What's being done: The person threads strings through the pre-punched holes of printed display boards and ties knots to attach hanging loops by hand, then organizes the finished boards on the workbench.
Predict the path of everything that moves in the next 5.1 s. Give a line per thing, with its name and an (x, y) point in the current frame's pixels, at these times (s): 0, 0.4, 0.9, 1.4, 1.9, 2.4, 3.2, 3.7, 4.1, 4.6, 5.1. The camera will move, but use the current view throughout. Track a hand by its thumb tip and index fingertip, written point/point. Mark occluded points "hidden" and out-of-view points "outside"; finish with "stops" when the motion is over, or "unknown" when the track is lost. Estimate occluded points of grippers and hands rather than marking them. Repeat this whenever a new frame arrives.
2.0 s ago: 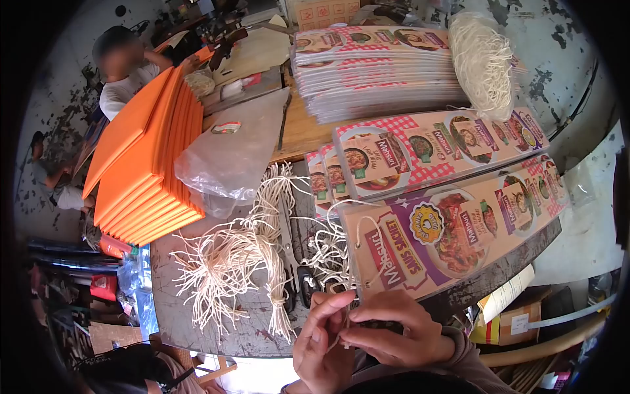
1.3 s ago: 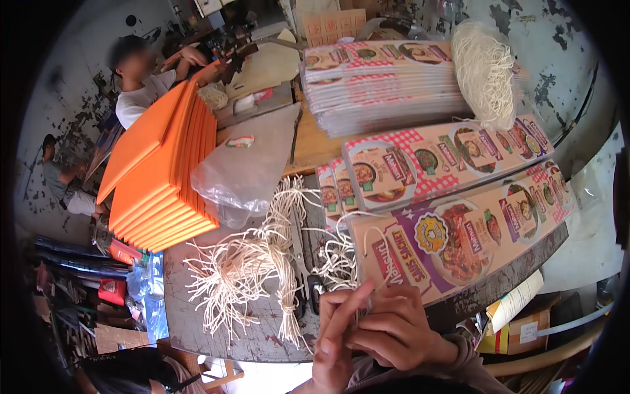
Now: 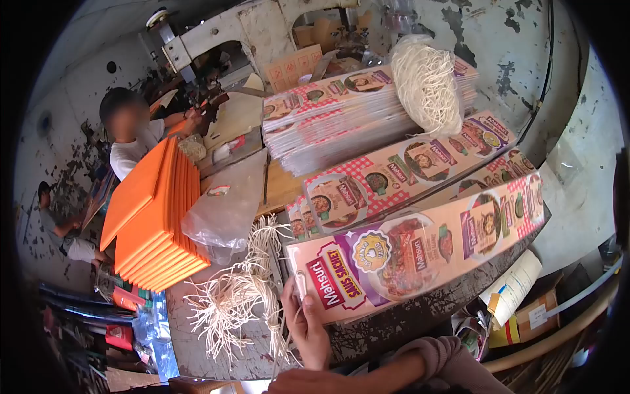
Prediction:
printed Mahsuri display board: (423, 251) (425, 259) (410, 279) (409, 285) (405, 285) (401, 277) (414, 282) (436, 294) (430, 334) (463, 299) (445, 234)
white string loop: (300, 288) (288, 315) (293, 326) (320, 334) (305, 334) (310, 336) (302, 337) (313, 366) (323, 356) (334, 345) (316, 313)
left hand: (311, 297)/(298, 279) (303, 315)/(272, 295) (292, 332)/(311, 327) (316, 349)/(316, 346) (307, 339)/(305, 334) (316, 339)/(293, 328) (322, 345)/(291, 335) (338, 362)/(310, 328) (365, 373)/(363, 351) (351, 341)/(342, 326) (345, 306)/(316, 282)
right hand: outside (304, 361)/(301, 355) (315, 362)/(310, 353) (328, 340)/(323, 321) (315, 346)/(309, 329) (319, 347)/(315, 334) (319, 329)/(307, 331) (315, 367)/(307, 364) outside (467, 365)/(449, 353) (523, 249)/(512, 235)

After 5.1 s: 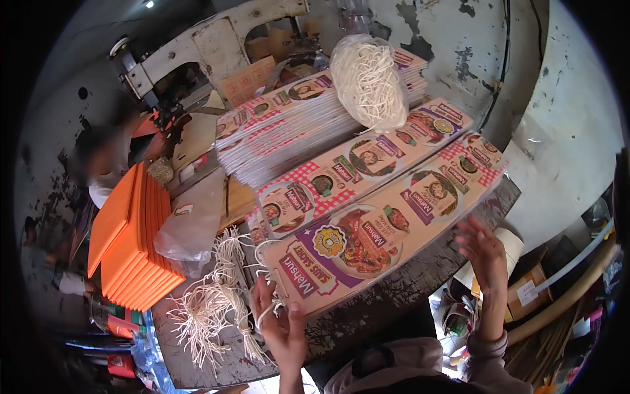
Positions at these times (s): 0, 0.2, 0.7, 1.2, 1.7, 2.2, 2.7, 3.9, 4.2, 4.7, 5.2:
white string loop: (268, 311) (253, 301) (274, 279) stops
plastic bag of white strings: (368, 83) (368, 83) (368, 83) (368, 83) (368, 83) (368, 83) (368, 83) (361, 169) (213, 352) (176, 338) (175, 335)
left hand: (295, 304)/(268, 283) (276, 301)/(255, 278) (285, 276)/(270, 263) (289, 289)/(272, 272) (250, 301)/(260, 293) (222, 298)/(222, 275) (269, 380)/(272, 344) (316, 374)/(292, 323) (249, 357)/(231, 315) (158, 341)/(146, 331) (147, 347)/(132, 338)
right hand: (482, 232)/(470, 219) (497, 216)/(489, 206) (490, 139)/(486, 146) (502, 134)/(496, 143) (513, 138)/(506, 142) (504, 137)/(500, 141) (503, 161)/(501, 155) (487, 203)/(469, 188) outside/(261, 384) outside/(255, 383) (358, 371)/(338, 360)

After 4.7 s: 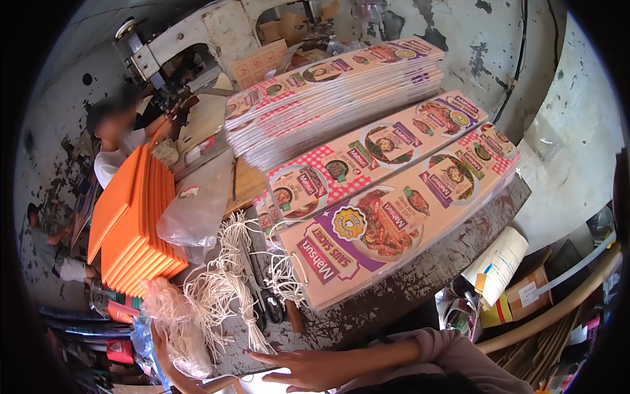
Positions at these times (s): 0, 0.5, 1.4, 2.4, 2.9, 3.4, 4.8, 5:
left hand: (158, 331)/(146, 320) (146, 336)/(131, 327) outside (247, 225)/(257, 218) (259, 208)/(262, 202) (263, 201)/(270, 202) (266, 209)/(270, 205) (265, 209)/(270, 204)
right hand: outside/(259, 376) (368, 366)/(348, 354) (378, 337)/(362, 325) (453, 305)/(430, 290) (461, 296)/(441, 283) (458, 295)/(438, 283) (424, 302)/(422, 302) (423, 301)/(418, 296)

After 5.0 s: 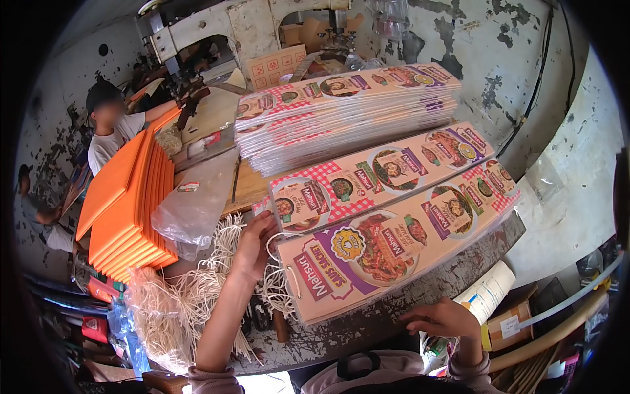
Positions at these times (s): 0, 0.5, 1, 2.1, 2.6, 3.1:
left hand: (265, 218)/(270, 213) (261, 227)/(268, 219) (321, 337)/(271, 313) (303, 323)/(291, 306) (302, 324)/(279, 298) (262, 307)/(253, 287)
right hand: (410, 327)/(405, 321) (409, 310)/(401, 302) (494, 246)/(493, 236) (479, 224)/(480, 223) (434, 278)/(443, 259) (456, 264)/(471, 231)

